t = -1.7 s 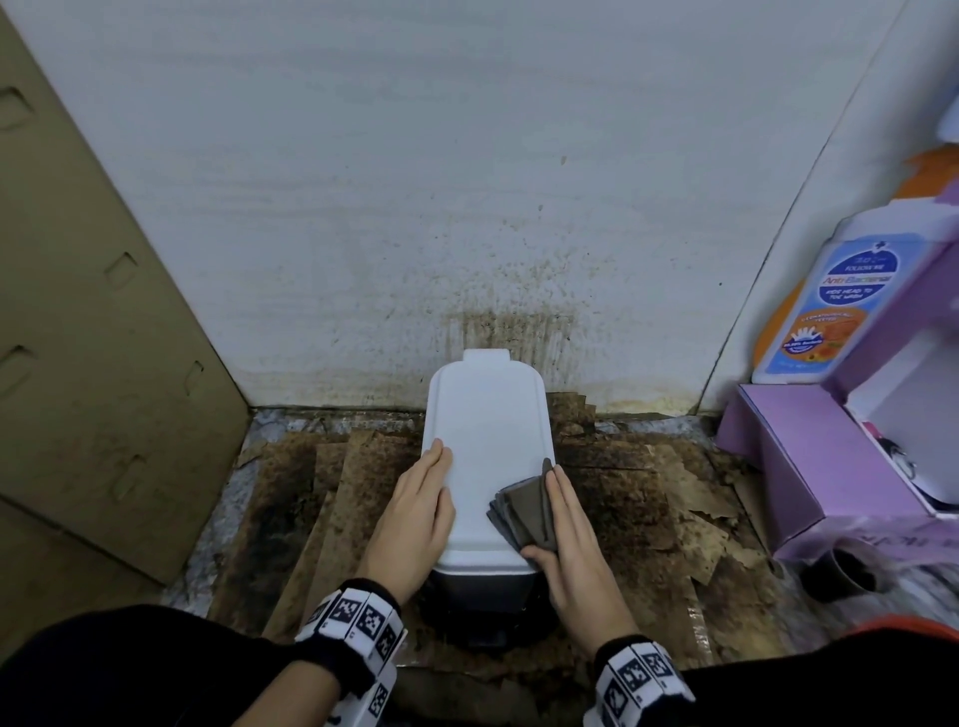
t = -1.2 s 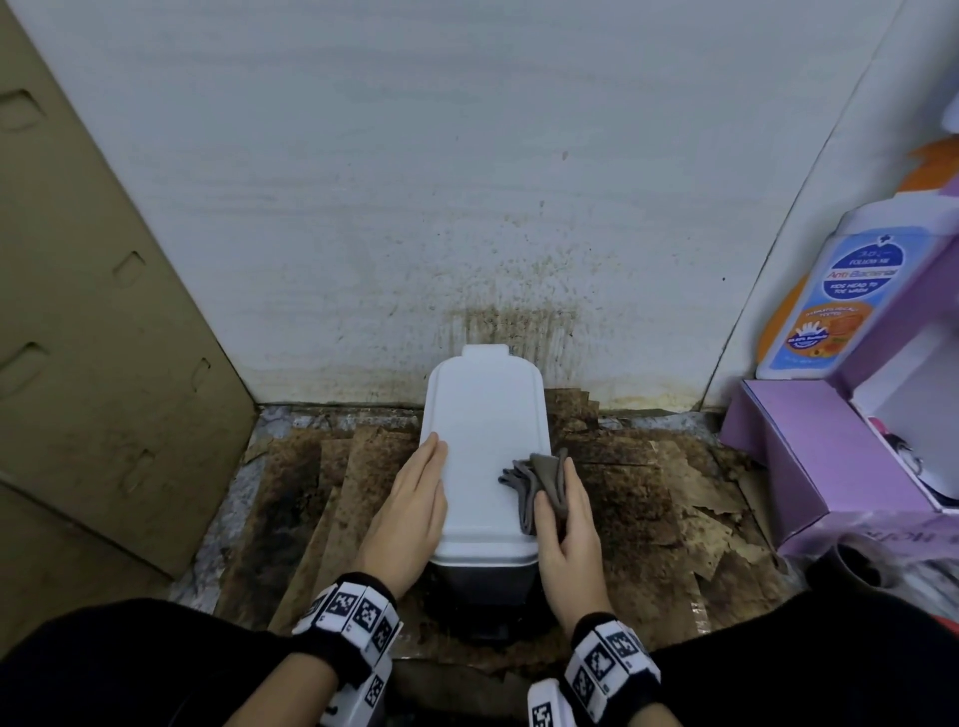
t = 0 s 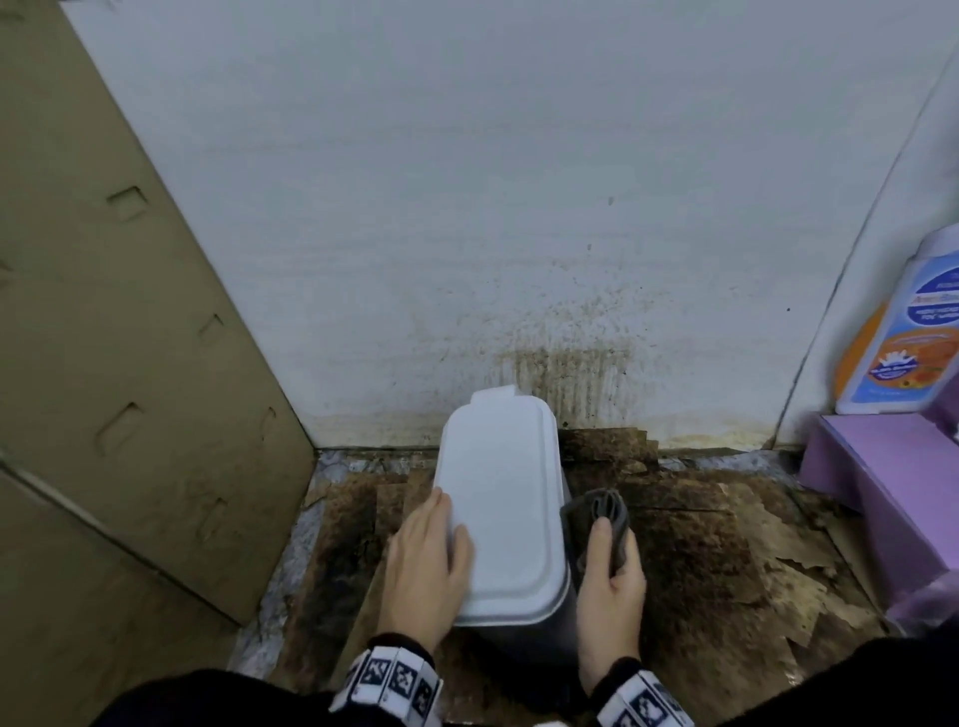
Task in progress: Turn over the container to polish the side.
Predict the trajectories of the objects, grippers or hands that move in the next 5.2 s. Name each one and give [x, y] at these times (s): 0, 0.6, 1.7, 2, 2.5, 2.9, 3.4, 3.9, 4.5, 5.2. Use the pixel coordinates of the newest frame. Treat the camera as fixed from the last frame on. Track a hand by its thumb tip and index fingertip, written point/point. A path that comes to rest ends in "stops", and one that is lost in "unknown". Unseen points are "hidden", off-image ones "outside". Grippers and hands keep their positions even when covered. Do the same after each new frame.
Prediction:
gray container with white lid: [505, 522] [503, 523] [478, 515] [486, 513] [476, 513] [479, 512] [471, 512] [473, 513] [473, 511] [465, 514]
folded dark gray sandpaper: [595, 522] [578, 526] [540, 540] [522, 536] [560, 579] [518, 551] [559, 580] [568, 600] [530, 552] [559, 577]
left hand: [460, 526]/[443, 488] [493, 523]/[440, 486] [481, 495]/[460, 454] [489, 492]/[467, 453] [476, 500]/[455, 459] [476, 499]/[454, 458] [463, 502]/[443, 460] [468, 502]/[446, 460] [471, 502]/[452, 460] [457, 503]/[439, 462]
right hand: [599, 522]/[594, 506] [578, 528]/[571, 509] [541, 544]/[542, 527] [530, 541]/[531, 508] [566, 579]/[570, 560] [527, 565]/[530, 528] [565, 588]/[568, 561] [574, 607]/[582, 589] [538, 562]/[544, 532] [562, 588]/[570, 565]

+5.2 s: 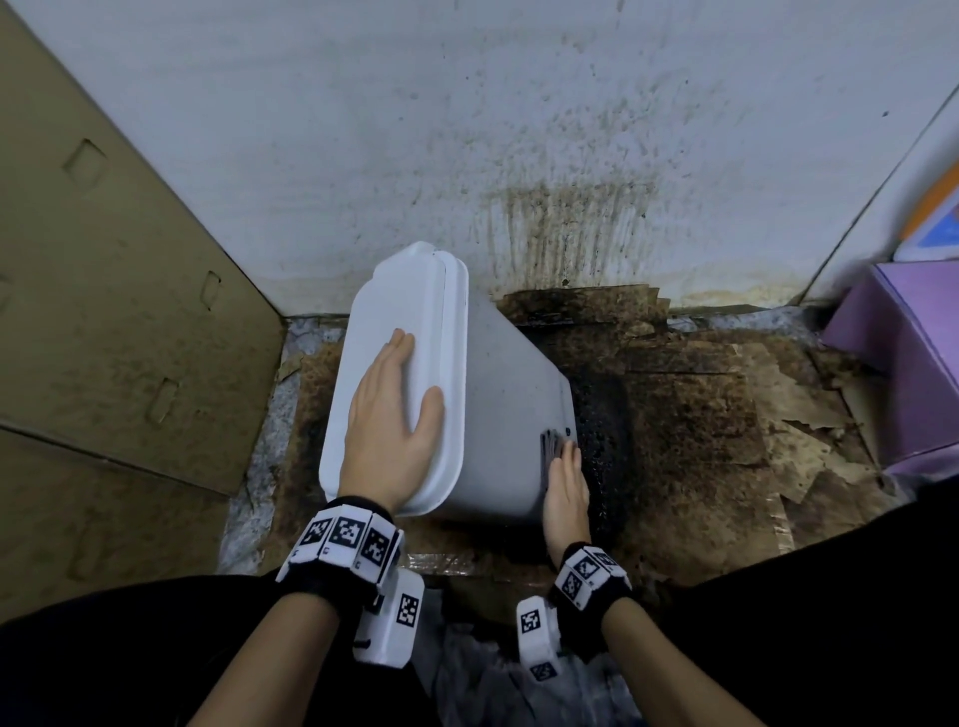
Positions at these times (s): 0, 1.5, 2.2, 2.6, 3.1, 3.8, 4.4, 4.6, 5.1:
folded dark gray sandpaper: [554, 453] [474, 391] [548, 402] [490, 381] [552, 411] [488, 364] [553, 391] [548, 387] [480, 322]
left hand: [432, 387]/[406, 336] [426, 389]/[402, 337] [414, 391]/[395, 337] [412, 391]/[390, 339] [407, 392]/[386, 340] [419, 390]/[399, 337] [423, 389]/[403, 337] [424, 389]/[404, 336] [431, 386]/[412, 337]
right hand: [557, 464]/[566, 439] [472, 413]/[482, 366] [548, 409]/[561, 390] [490, 395]/[503, 355] [550, 422]/[564, 398] [489, 373]/[502, 340] [548, 398]/[562, 380] [545, 389]/[557, 373] [475, 336]/[486, 298]

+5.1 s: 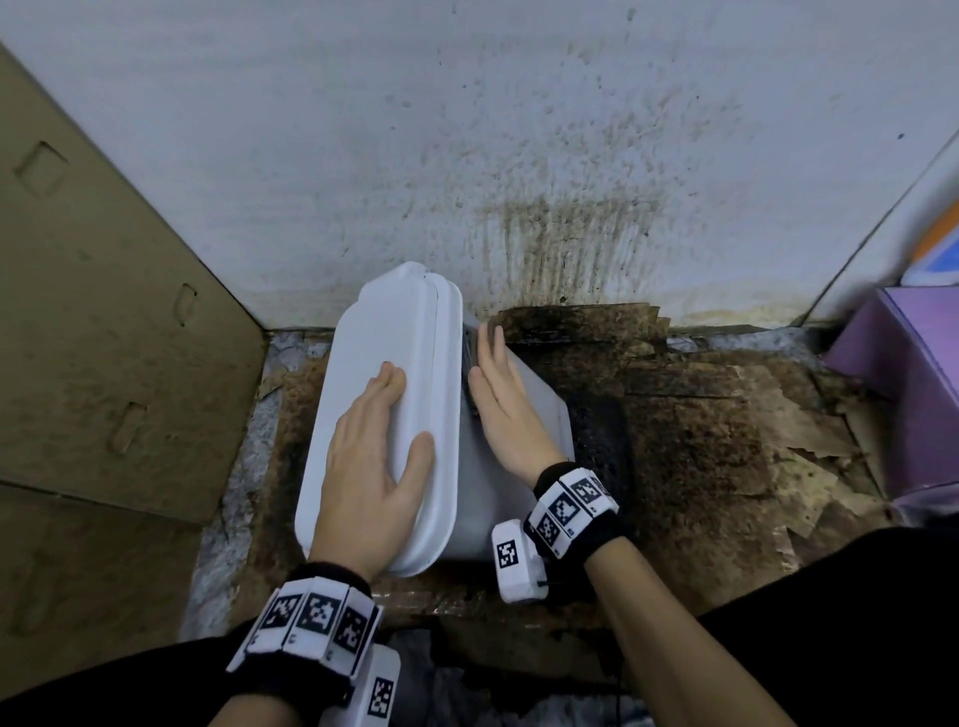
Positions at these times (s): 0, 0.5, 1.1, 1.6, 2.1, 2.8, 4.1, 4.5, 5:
folded dark gray sandpaper: [477, 352] [551, 396] [471, 335] [548, 395] [463, 402] [526, 480] [491, 497] [554, 515] [544, 493]
left hand: [423, 432]/[402, 372] [409, 435]/[389, 372] [413, 435]/[394, 372] [405, 437]/[385, 375] [397, 438]/[379, 375] [414, 437]/[391, 374] [414, 435]/[392, 373] [427, 436]/[403, 372] [443, 436]/[419, 369]
right hand: [472, 368]/[483, 326] [546, 404]/[558, 387] [473, 342]/[481, 305] [545, 399]/[556, 385] [457, 436]/[462, 383] [521, 506]/[521, 463] [479, 536]/[493, 476] [553, 550]/[561, 505] [537, 513]/[549, 479]

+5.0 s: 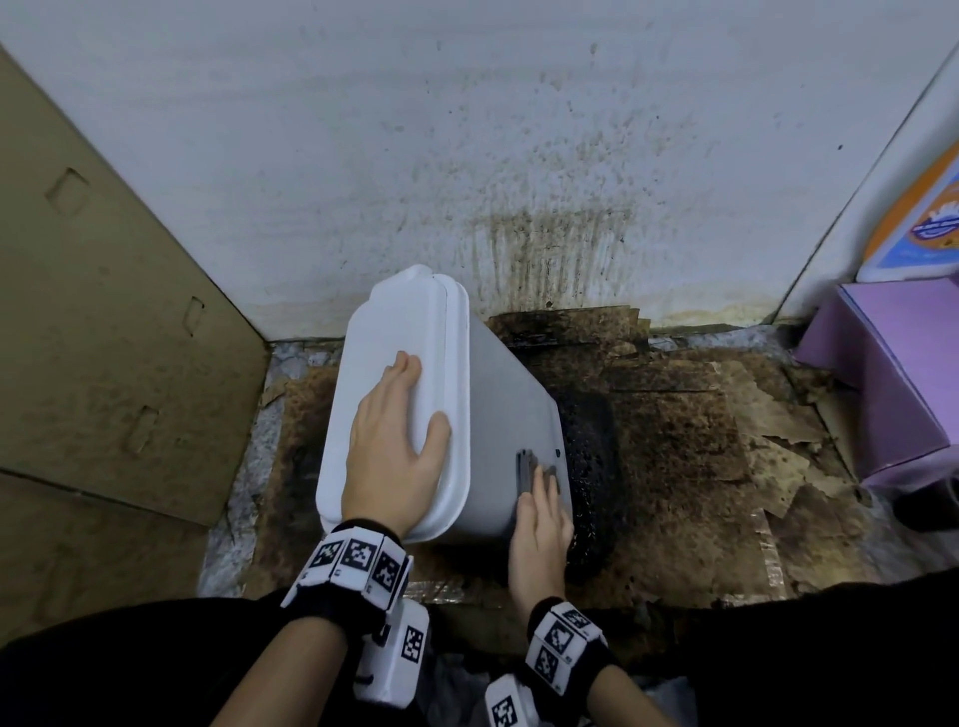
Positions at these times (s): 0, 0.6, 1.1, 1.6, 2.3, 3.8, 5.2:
gray container with white lid: [437, 420] [443, 420] [448, 429] [434, 427] [444, 430] [538, 437] [522, 428]
folded dark gray sandpaper: [532, 474] [512, 437] [495, 434] [477, 331] [496, 416] [621, 466] [651, 313]
left hand: [436, 413]/[414, 357] [456, 411]/[432, 355] [444, 407]/[447, 357] [440, 400]/[439, 352] [451, 405]/[454, 355] [488, 411]/[459, 429] [448, 448]/[421, 457]
right hand: [525, 491]/[536, 462] [520, 456]/[519, 423] [510, 442]/[511, 410] [479, 333]/[493, 308] [500, 435]/[502, 399] [610, 473]/[635, 444] [649, 321]/[660, 302]

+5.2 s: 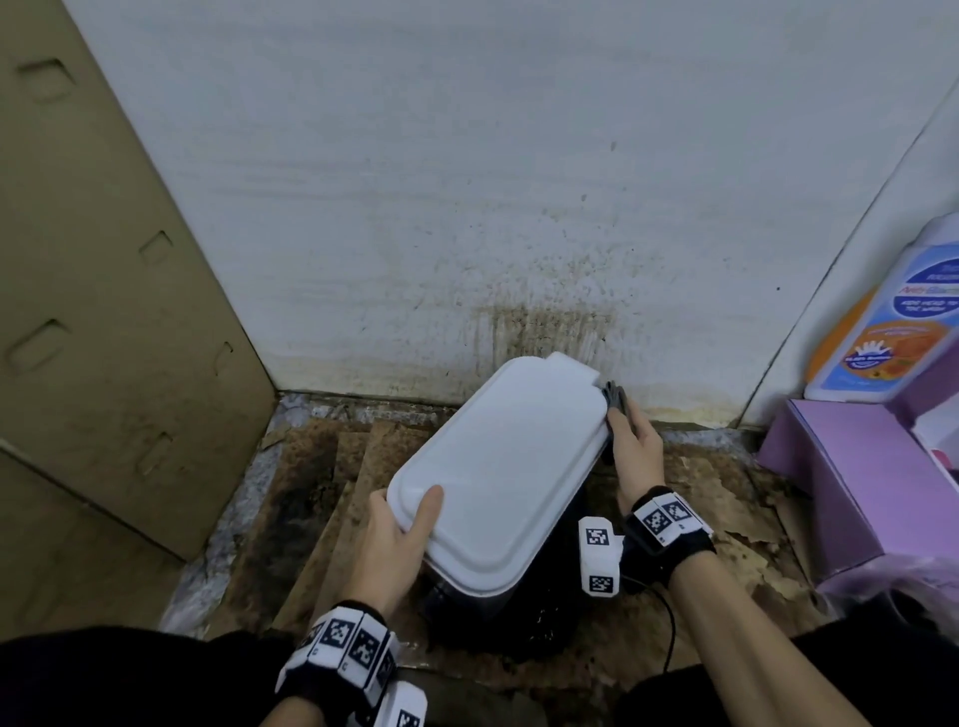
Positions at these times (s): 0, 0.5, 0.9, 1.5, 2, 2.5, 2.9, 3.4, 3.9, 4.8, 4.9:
gray container with white lid: [499, 484] [524, 503] [525, 501] [521, 496] [523, 492] [521, 498] [519, 497] [515, 497] [519, 497] [443, 474] [436, 471]
folded dark gray sandpaper: [614, 400] [662, 486] [665, 479] [656, 419] [677, 471] [672, 467] [650, 449] [599, 454] [663, 457] [549, 443] [540, 442]
left hand: [434, 491]/[409, 499] [430, 453]/[422, 443] [437, 461]/[420, 440] [457, 489]/[410, 457] [432, 440]/[404, 410] [422, 451]/[395, 423] [417, 453]/[407, 420] [418, 452]/[411, 419] [419, 452]/[407, 416] [524, 410]/[461, 388] [515, 411]/[449, 385]
right hand: [612, 406]/[624, 392] [655, 486]/[674, 469] [664, 481]/[679, 466] [661, 418]/[666, 414] [679, 481]/[685, 469] [679, 475]/[685, 461] [658, 467]/[664, 434] [596, 486]/[598, 446] [671, 464]/[671, 448] [562, 427]/[542, 412] [554, 428]/[532, 411]

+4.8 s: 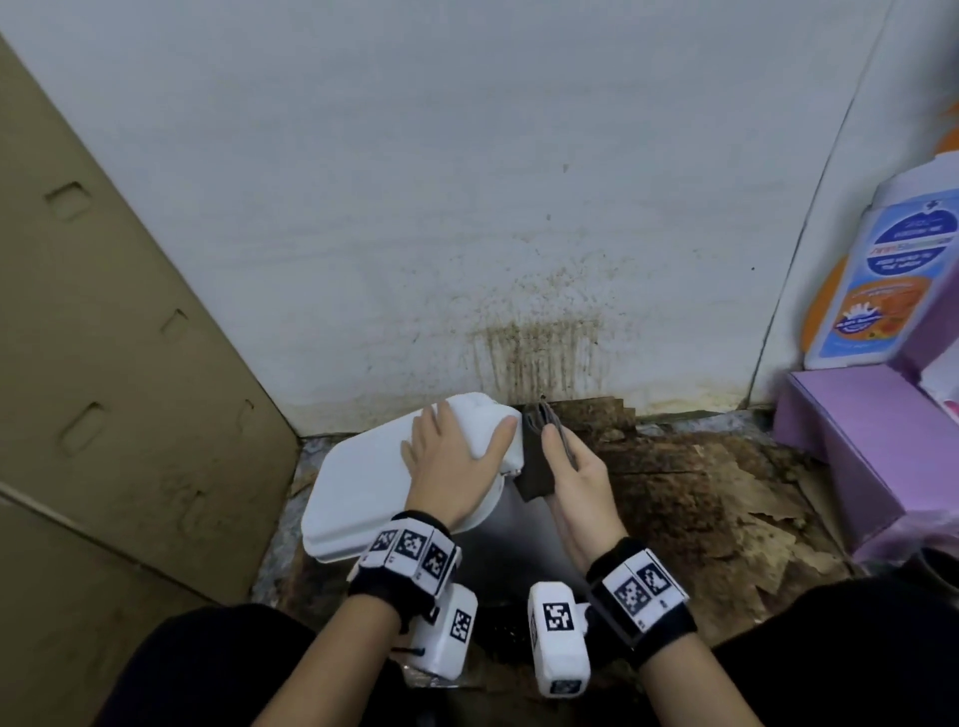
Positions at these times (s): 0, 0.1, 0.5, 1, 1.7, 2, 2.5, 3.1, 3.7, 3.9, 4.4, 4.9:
gray container with white lid: [445, 490] [439, 489] [423, 493] [421, 490] stops
folded dark gray sandpaper: [538, 448] [529, 449] [511, 455] [463, 459] [517, 487] [481, 473] [536, 502] [473, 464] [547, 513] [511, 491] [523, 510] [516, 492]
left hand: [508, 420]/[454, 410] [501, 423]/[442, 408] [456, 418]/[404, 407] [433, 422]/[392, 404] [424, 417]/[389, 405] [421, 417]/[386, 404] [422, 419]/[393, 422] [419, 419]/[388, 409] [420, 418]/[386, 410] [421, 421]/[385, 403] stops
right hand: [547, 431]/[528, 421] [540, 433]/[520, 421] [518, 441]/[515, 422] [456, 471]/[478, 431] [516, 502]/[527, 474] [476, 490]/[487, 456] [539, 518]/[544, 490] [472, 486]/[478, 447] [549, 527]/[559, 504] [502, 511]/[515, 478] [523, 534]/[531, 498] [510, 511]/[518, 478]

